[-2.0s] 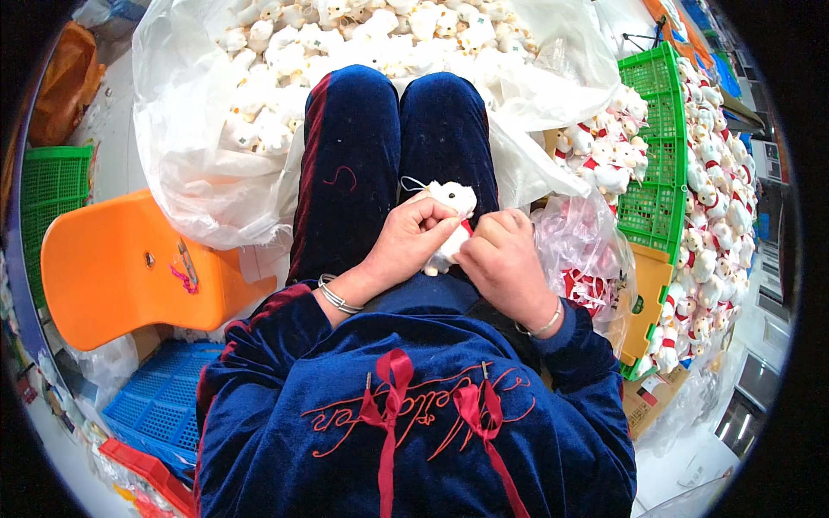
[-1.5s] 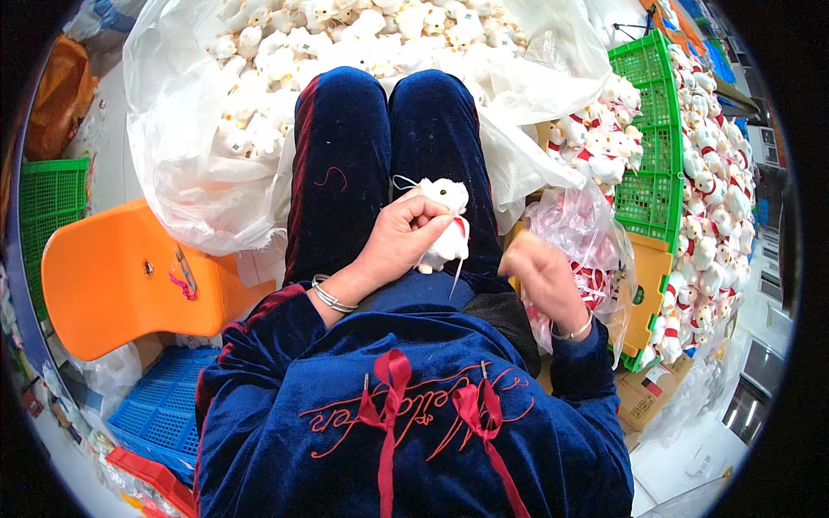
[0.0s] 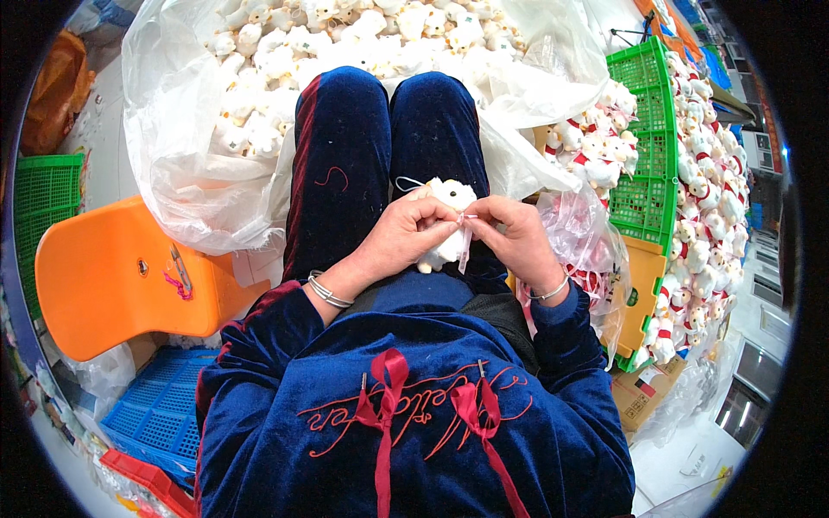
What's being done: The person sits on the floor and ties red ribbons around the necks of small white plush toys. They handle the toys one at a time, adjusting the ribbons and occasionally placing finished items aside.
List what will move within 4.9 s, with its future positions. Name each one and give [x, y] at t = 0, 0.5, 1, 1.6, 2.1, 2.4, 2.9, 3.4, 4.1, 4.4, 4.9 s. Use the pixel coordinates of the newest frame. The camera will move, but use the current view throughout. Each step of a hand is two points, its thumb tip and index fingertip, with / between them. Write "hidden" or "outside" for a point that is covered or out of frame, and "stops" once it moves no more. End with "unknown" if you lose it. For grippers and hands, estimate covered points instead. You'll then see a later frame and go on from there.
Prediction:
left hand: [452, 228]/[457, 222] [456, 231]/[463, 225] [459, 231]/[457, 224] [461, 225]/[459, 224] [458, 226]/[457, 222] [455, 223]/[453, 219] [455, 226]/[455, 220] [452, 229]/[447, 227] [448, 229]/[437, 226] stops

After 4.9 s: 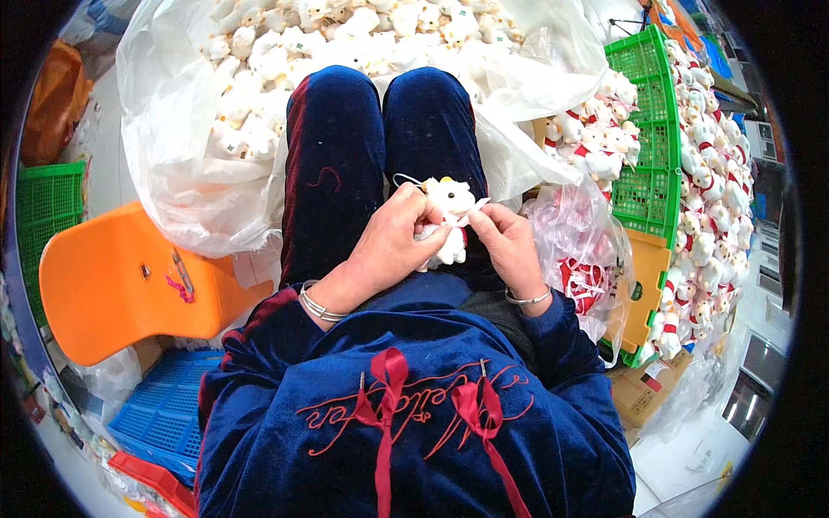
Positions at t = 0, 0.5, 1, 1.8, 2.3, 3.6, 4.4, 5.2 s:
red and pale pink ribbon: [457, 224] [452, 225] [448, 226] [440, 223] [441, 227] [448, 228] stops
left hand: [445, 230]/[433, 223] [432, 210]/[427, 217] [440, 217]/[427, 219] [432, 213]/[424, 217] [431, 222]/[426, 225] [441, 215]/[435, 221] [443, 227]/[425, 227] [444, 227]/[428, 224]
right hand: [475, 214]/[469, 226] [466, 241]/[466, 241] [452, 229]/[456, 231] [445, 232]/[449, 234] [456, 232]/[457, 232] [462, 223]/[462, 232] [457, 222]/[454, 230] [455, 226]/[457, 231]

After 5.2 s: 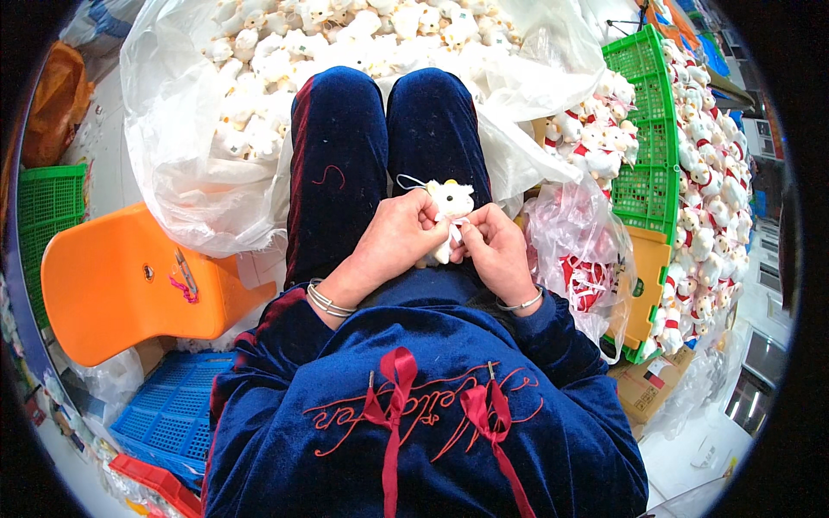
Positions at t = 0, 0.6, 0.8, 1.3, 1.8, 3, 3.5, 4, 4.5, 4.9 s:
small white plush toy: [447, 221] [446, 220] [443, 218] [436, 197] [464, 191] [477, 170] [473, 163] [478, 159] [485, 174] [482, 172]
red and pale pink ribbon: [453, 224] [448, 222] [445, 220] [437, 202] [466, 198] [477, 179] [472, 171] [477, 167] [484, 180] [484, 173]
left hand: [448, 224]/[432, 222] [441, 222]/[429, 218] [436, 234]/[422, 212] [445, 239]/[426, 183] [448, 225]/[436, 182] [463, 186]/[459, 173] [448, 173]/[449, 167] [458, 174]/[457, 167] [451, 179]/[453, 163] [459, 191]/[458, 181]
right hand: [459, 223]/[461, 229] [457, 217]/[459, 224] [477, 213]/[470, 224] [461, 213]/[459, 215] [454, 210]/[459, 168] [468, 200]/[480, 138] [453, 202]/[485, 131] [457, 194]/[484, 135] [482, 200]/[474, 157] [485, 196]/[475, 145]

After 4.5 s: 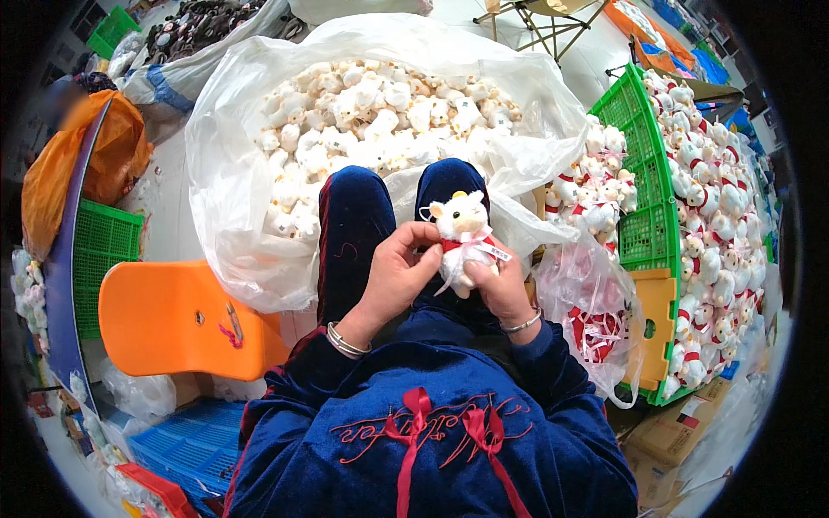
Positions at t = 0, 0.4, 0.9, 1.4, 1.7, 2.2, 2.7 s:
small white plush toy: [465, 241] [461, 239] [458, 239] [459, 232] [454, 234] [446, 234] [457, 226]
red and pale pink ribbon: [465, 246] [463, 240] [459, 241] [462, 246] [455, 251] [447, 250] [457, 243]
left hand: [437, 247]/[439, 235] [441, 255]/[439, 248] [443, 259]/[447, 253] [437, 248]/[443, 242] [429, 243]/[433, 249] [448, 244]/[428, 239] [456, 245]/[434, 238]
right hand: [464, 261]/[459, 229] [465, 258]/[460, 219] [454, 262]/[464, 218] [451, 265]/[475, 226] [446, 271]/[468, 229] [458, 258]/[468, 236] [471, 237]/[472, 246]

